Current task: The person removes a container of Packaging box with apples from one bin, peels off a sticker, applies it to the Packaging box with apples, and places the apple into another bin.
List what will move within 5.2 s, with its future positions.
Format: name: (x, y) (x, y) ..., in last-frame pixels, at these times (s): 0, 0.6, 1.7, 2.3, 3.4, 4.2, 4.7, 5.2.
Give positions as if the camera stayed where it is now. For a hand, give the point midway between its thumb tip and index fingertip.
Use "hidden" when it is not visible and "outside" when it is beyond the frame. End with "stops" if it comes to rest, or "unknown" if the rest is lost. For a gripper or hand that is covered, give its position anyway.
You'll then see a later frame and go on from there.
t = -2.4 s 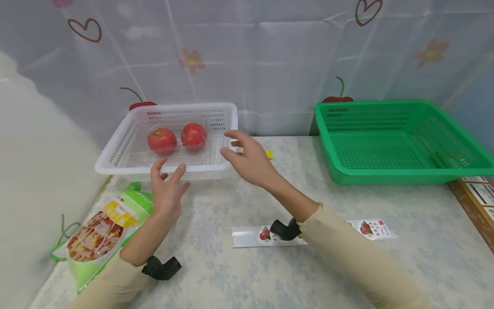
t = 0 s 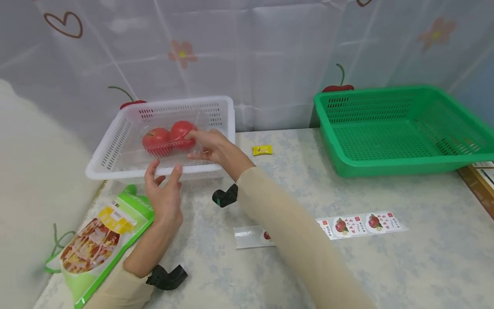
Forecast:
clear plastic box with two red apples: (170, 136) (167, 124) (243, 131) (284, 147) (282, 168) stops
right hand: (196, 135) (194, 126) (287, 138) (333, 157) (322, 172) (322, 170) (323, 170) (331, 170)

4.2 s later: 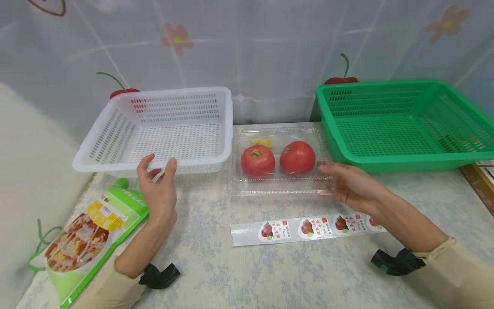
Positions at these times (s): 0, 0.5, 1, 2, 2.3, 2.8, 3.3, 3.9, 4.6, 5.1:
left hand: (166, 157) (165, 156) (165, 156) (190, 175) (246, 224) (251, 230) stops
right hand: (323, 167) (324, 166) (332, 166) (299, 225) (275, 233) (265, 229) (268, 232) (269, 230) (272, 230) (278, 232)

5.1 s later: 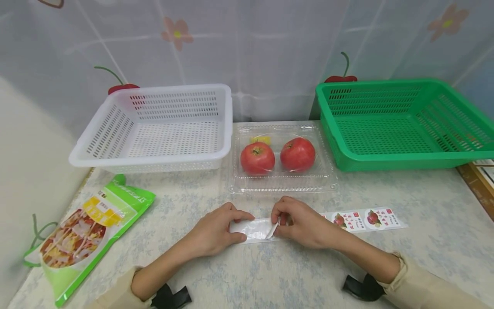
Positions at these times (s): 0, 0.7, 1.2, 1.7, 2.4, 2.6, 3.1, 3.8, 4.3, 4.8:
white apple label sticker: (275, 228) (284, 231) (287, 226) (289, 226) (290, 160) (283, 153) (278, 159) stops
left hand: (252, 229) (252, 229) (252, 228) (252, 229) (247, 211) (240, 188) (245, 171) stops
right hand: (278, 229) (287, 230) (292, 225) (295, 220) (298, 158) (289, 151) (284, 158) stops

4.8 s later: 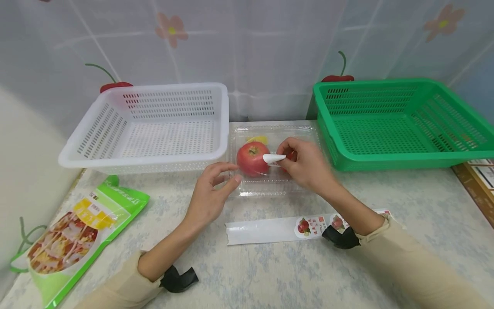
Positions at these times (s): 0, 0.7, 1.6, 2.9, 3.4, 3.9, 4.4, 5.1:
right hand: (280, 159) (284, 162) (270, 153) (281, 155) (275, 156) (279, 157) (279, 157) (270, 157)

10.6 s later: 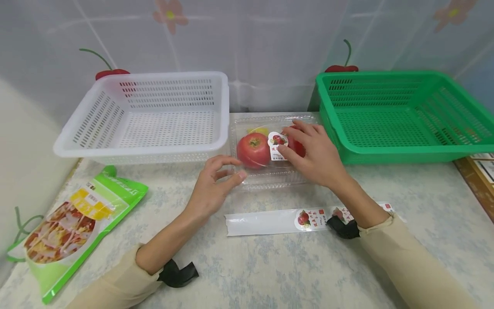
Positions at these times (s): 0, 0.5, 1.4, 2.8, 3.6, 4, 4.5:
left hand: (245, 170) (245, 170) (244, 169) (245, 170) (244, 168) (240, 162) (244, 157)
right hand: (284, 139) (278, 142) (283, 135) (283, 133) (322, 122) (435, 141) (435, 135)

